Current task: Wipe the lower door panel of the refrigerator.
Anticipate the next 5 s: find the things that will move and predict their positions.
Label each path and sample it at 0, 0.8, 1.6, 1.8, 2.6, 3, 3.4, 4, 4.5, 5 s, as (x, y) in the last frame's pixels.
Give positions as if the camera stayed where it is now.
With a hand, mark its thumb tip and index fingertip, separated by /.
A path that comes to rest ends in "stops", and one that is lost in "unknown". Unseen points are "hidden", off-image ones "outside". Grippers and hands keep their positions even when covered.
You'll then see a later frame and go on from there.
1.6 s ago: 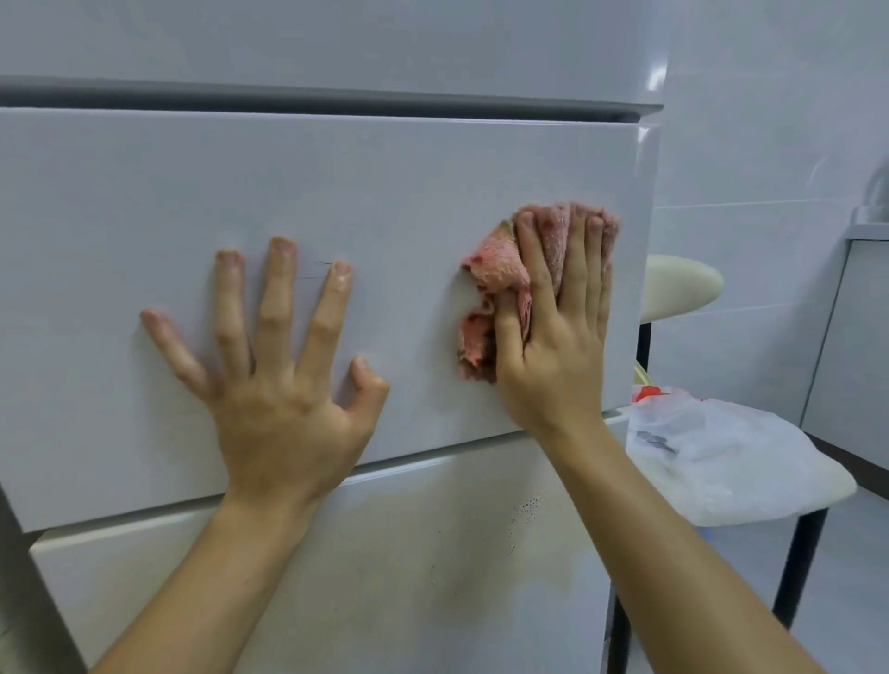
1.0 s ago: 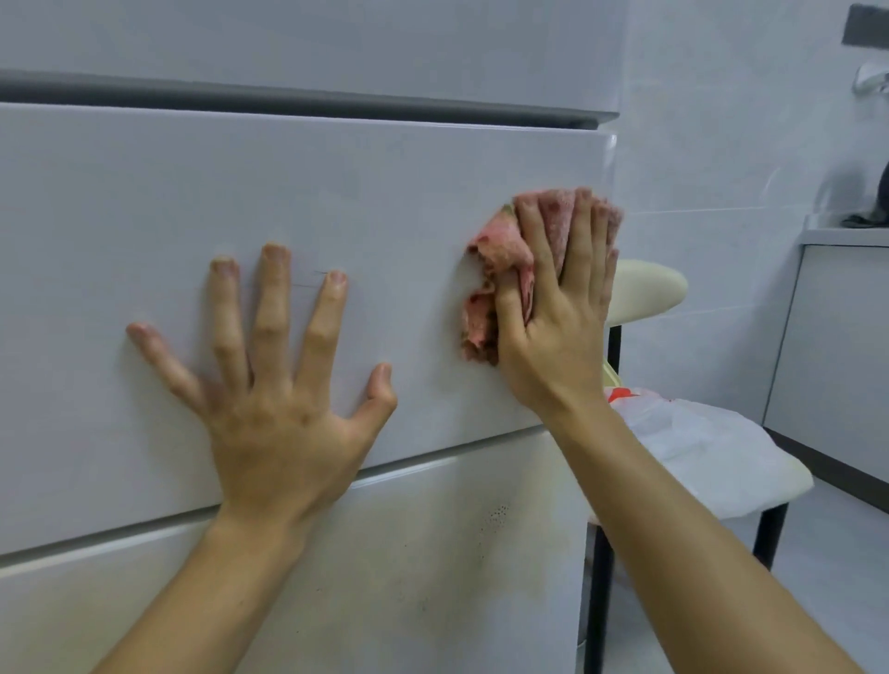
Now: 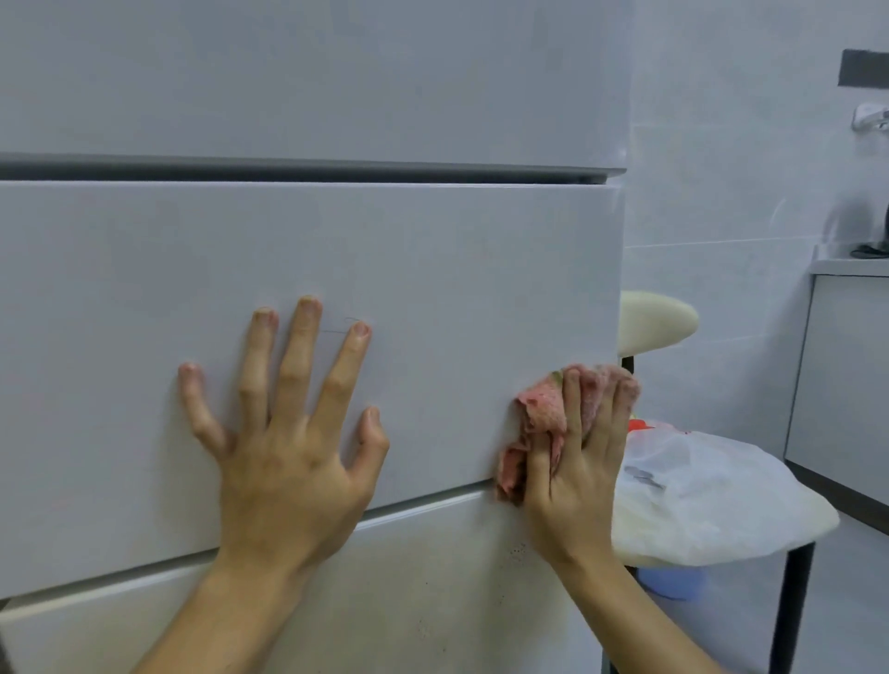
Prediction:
pink leaf-patterned cloth: (560, 421) (471, 422) (372, 413) (394, 273) (261, 290) (177, 465) (59, 344) (143, 518) (204, 621) (225, 574)
left hand: (356, 403)/(344, 323) (277, 397)/(262, 314) (169, 397)/(126, 306) (140, 393)/(103, 300) (26, 419)/outside outside outside (64, 520)/(166, 512) (150, 500)/(216, 508) (146, 542)/(183, 503)
right hand: (544, 424)/(586, 365) (444, 430)/(462, 363) (355, 420)/(337, 365) (368, 266)/(382, 203) (216, 283)/(245, 212) (152, 469)/(105, 396) (1, 359)/(4, 267) (132, 512)/(185, 386) (243, 546)/(255, 530) (327, 476)/(300, 506)

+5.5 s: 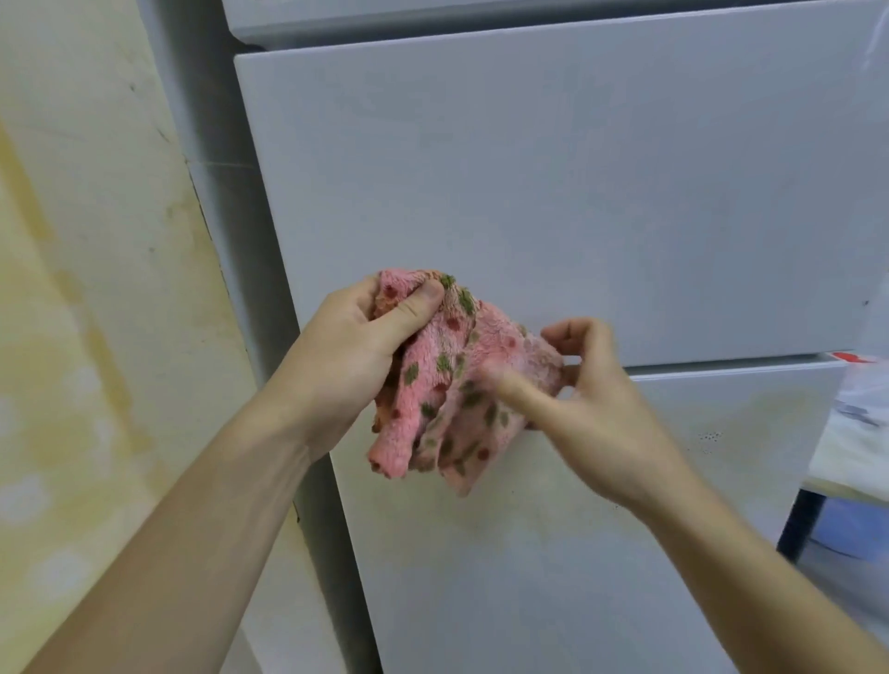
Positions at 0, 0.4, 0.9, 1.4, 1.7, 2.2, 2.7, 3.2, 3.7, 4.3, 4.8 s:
pink leaf-patterned cloth: (451, 375) (426, 402) (386, 419) (395, 436) (497, 417) (435, 410) (430, 408) (468, 419) (452, 384) (462, 409) (434, 398)
left hand: (435, 281)/(442, 309) (433, 292)/(437, 320) (400, 336)/(392, 360) (363, 359)/(363, 379) (460, 417)/(470, 358) (405, 362)/(445, 314) (399, 348)/(389, 237) (335, 304)/(340, 296) (306, 339)/(313, 291) (349, 309)/(388, 338) (403, 315)/(461, 326)
right hand: (485, 359)/(537, 337) (440, 394)/(489, 397) (421, 400)/(449, 418) (479, 351)/(478, 384) (526, 212)/(499, 261) (517, 323)/(507, 288) (499, 405)/(447, 397) (546, 349)/(610, 255) (597, 343)/(606, 300) (568, 277)/(579, 313) (529, 282)/(511, 310)

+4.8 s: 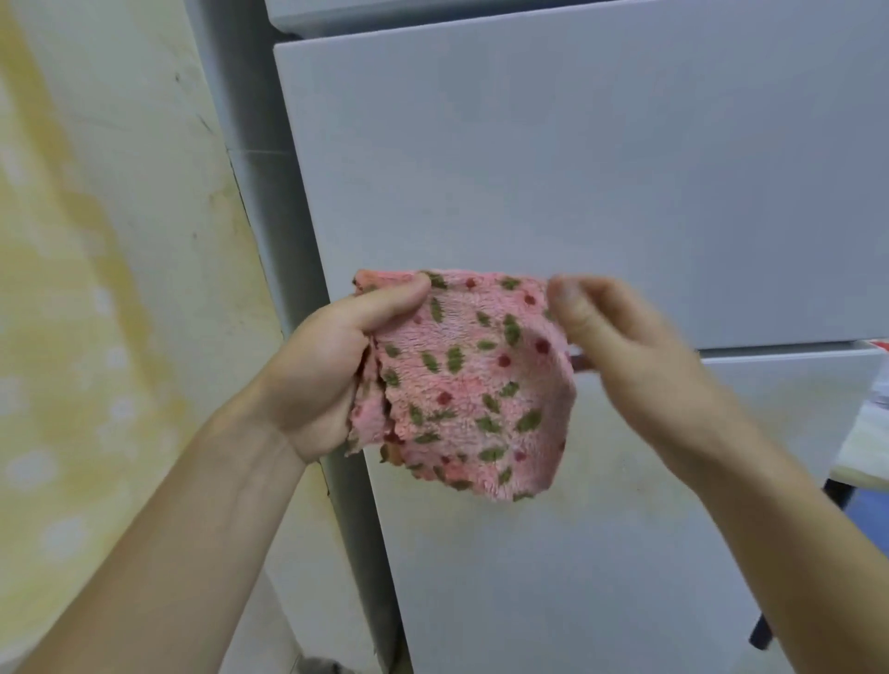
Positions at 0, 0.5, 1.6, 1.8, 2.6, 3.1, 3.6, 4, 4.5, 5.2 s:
pink leaf-patterned cloth: (465, 378) (448, 298) (390, 299) (349, 73) (475, 111) (543, 277) (592, 297) (696, 83) (713, 286) (823, 248)
left hand: (437, 298)/(492, 309) (294, 250)/(311, 245) (256, 238)/(205, 167) (255, 237)/(208, 171) (344, 235)/(310, 163) (395, 264)/(371, 191) (412, 256)/(381, 187) (464, 242)/(447, 170) (532, 243)/(478, 166) (552, 245)/(513, 172)
right hand: (562, 266)/(540, 295) (484, 266)/(474, 281) (325, 341)/(326, 298) (273, 120)/(266, 47) (384, 139)/(421, 44) (480, 302)/(505, 223) (538, 309)/(569, 245) (602, 113)/(662, 10) (639, 306)/(680, 228) (751, 255)/(813, 168)

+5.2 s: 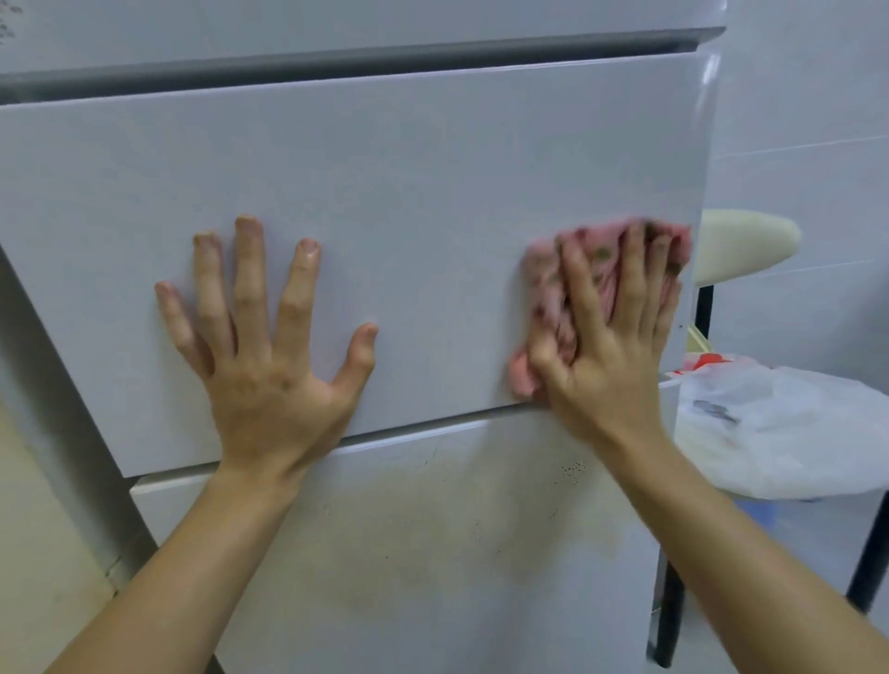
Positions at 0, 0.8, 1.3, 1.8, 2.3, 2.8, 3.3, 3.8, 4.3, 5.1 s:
pink leaf-patterned cloth: (600, 299) (657, 223) (648, 379) (316, 381) (463, 273) (462, 277) (197, 374) (573, 387) (424, 457) (341, 487)
left hand: (352, 314)/(291, 244) (352, 315)/(293, 243) (349, 317)/(293, 244) (171, 369)/(118, 298) (174, 366)/(128, 299) (155, 370)/(91, 306) (103, 398)/(34, 321) (168, 415)/(87, 362) (167, 514)/(108, 457) (75, 536)/(5, 497)
right hand: (547, 307)/(578, 227) (650, 212)/(707, 148) (629, 379)/(693, 330) (266, 408)/(275, 338) (415, 264)/(464, 200) (412, 295)/(438, 215) (146, 401)/(124, 337) (538, 387)/(584, 334) (386, 466)/(415, 401) (316, 507)/(317, 453)

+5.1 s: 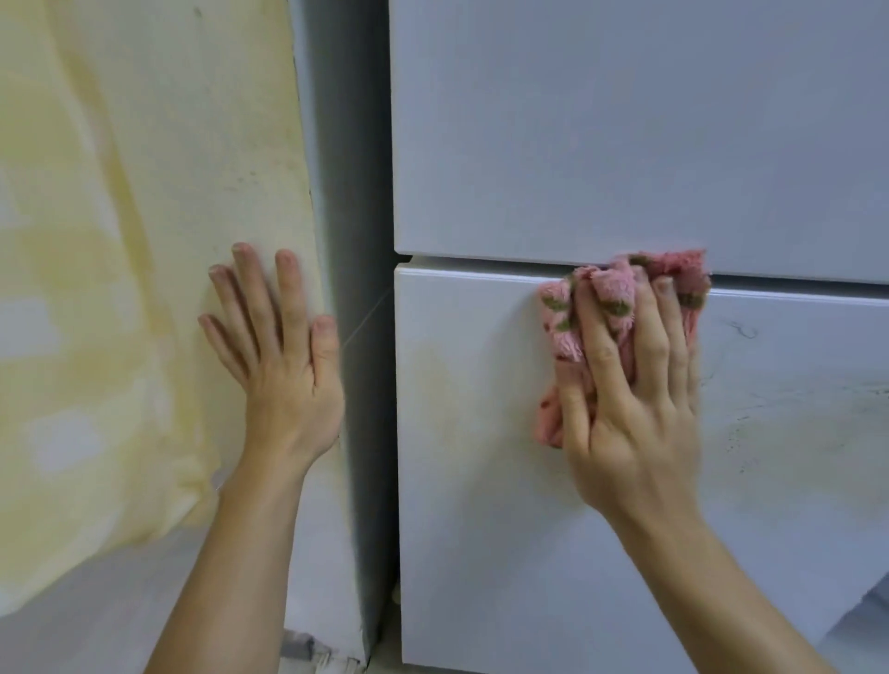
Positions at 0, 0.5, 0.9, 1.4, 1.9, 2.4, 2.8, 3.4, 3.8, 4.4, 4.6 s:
pink leaf-patterned cloth: (621, 333) (475, 313) (467, 443) (436, 507) (432, 400) (497, 437) (524, 466) (595, 385) (592, 437) (580, 482) (643, 365)
left hand: (313, 316)/(266, 251) (310, 313)/(266, 255) (341, 346)/(308, 275) (331, 341)/(290, 283) (334, 353)/(293, 297) (330, 366)/(295, 316) (416, 391)/(383, 328) (470, 400)/(439, 335) (469, 400)/(440, 337) (494, 410)/(456, 348) (492, 408)/(456, 347)
right hand: (578, 351)/(599, 287) (420, 339)/(436, 271) (424, 455)/(433, 402) (416, 529)/(398, 484) (400, 434)/(397, 381) (477, 456)/(480, 400) (486, 483)/(491, 433) (531, 410)/(561, 353) (535, 442)/(552, 387) (542, 482)/(553, 438) (604, 375)/(629, 314)

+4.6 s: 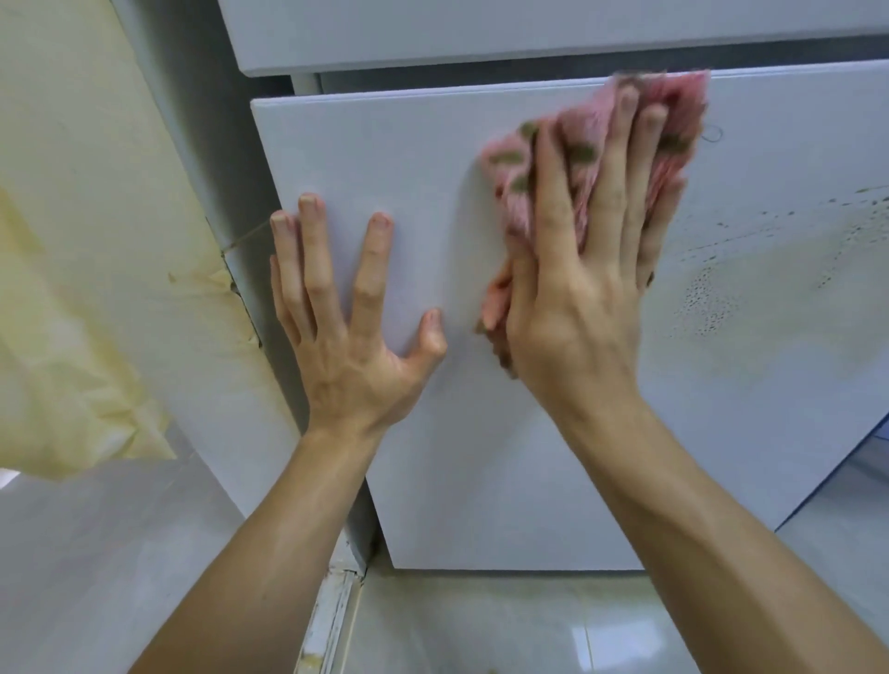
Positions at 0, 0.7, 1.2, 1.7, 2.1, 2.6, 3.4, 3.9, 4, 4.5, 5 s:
pink leaf-patterned cloth: (586, 202) (616, 183) (604, 379) (665, 240) (651, 344) (633, 398) (603, 369) (707, 200) (684, 274) (742, 269) (715, 378)
left hand: (424, 288)/(367, 215) (425, 284)/(370, 209) (433, 293)/(392, 199) (464, 290)/(433, 178) (485, 289)/(453, 185) (486, 288)/(454, 189) (488, 292)/(462, 189) (521, 283)/(517, 183) (544, 282)/(524, 182) (567, 275)/(543, 180) (594, 276)/(582, 169)
right hand: (543, 223)/(565, 135) (562, 202)/(588, 101) (561, 394)/(582, 333) (601, 269)/(651, 169) (597, 360)/(633, 283) (590, 412)/(618, 348) (558, 392)/(583, 319) (642, 227)/(713, 112) (627, 300)/(685, 208) (694, 281)/(738, 189) (662, 398)/(704, 329)

